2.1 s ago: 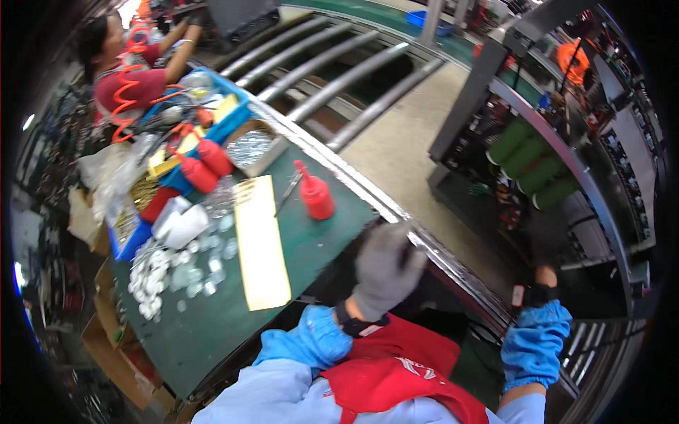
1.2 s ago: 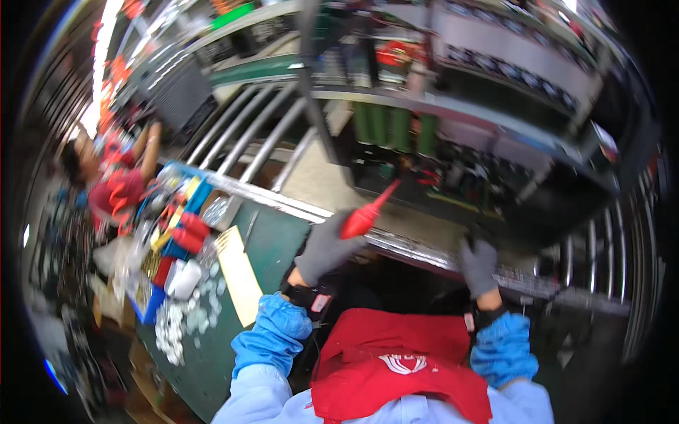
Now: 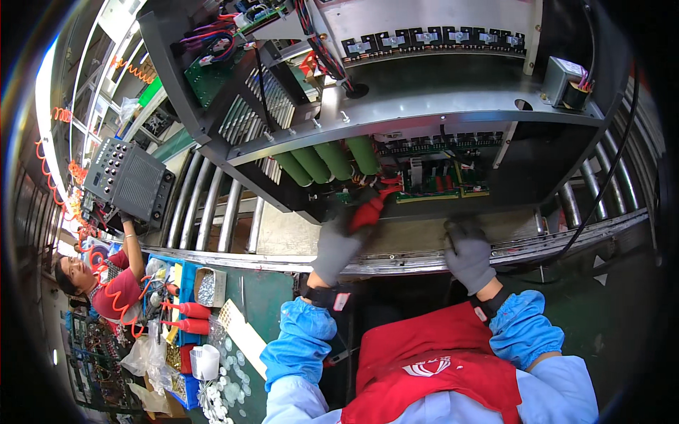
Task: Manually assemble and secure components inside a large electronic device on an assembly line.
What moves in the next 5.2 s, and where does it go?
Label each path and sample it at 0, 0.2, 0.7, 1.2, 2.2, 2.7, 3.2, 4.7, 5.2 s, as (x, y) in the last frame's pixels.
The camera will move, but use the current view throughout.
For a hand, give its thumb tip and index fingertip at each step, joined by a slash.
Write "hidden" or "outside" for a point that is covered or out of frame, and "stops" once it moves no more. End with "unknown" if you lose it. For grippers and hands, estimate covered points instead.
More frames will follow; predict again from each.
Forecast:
left hand: (367, 230)/(357, 209) (363, 230)/(355, 209) (363, 227)/(357, 207) (362, 224)/(355, 208) (358, 218)/(352, 200) (354, 222)/(350, 206) (354, 228)/(350, 210) (358, 234)/(354, 215) (359, 236)/(353, 220)

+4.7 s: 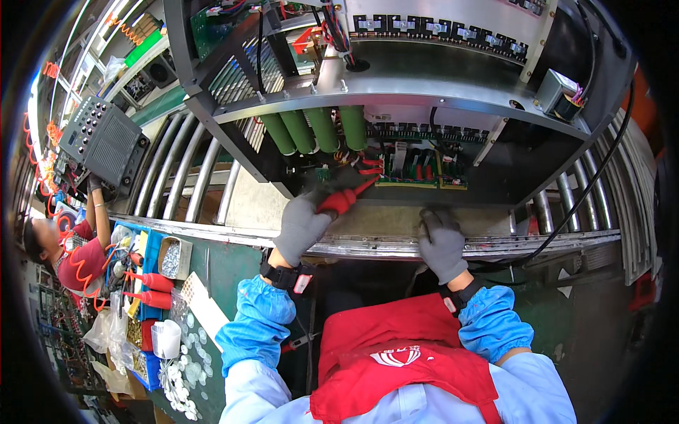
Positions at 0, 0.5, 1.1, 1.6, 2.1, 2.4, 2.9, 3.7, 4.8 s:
red glue bottle: (338, 202) (338, 203) (342, 211) (347, 238) (368, 225) (394, 191) (385, 175) (369, 166) (369, 173)
left hand: (333, 213)/(330, 193) (333, 215)/(328, 198) (335, 226)/(324, 212) (340, 252)/(354, 236) (363, 242)/(372, 224) (353, 235)/(346, 221) (355, 247)/(348, 235) stops
right hand: (424, 229)/(424, 213) (424, 229)/(424, 214) (422, 228)/(425, 214) (350, 268)/(361, 241) (375, 238)/(366, 224) (400, 200)/(396, 179) (393, 184)/(394, 163) (377, 175)/(374, 158) (375, 180)/(375, 163)

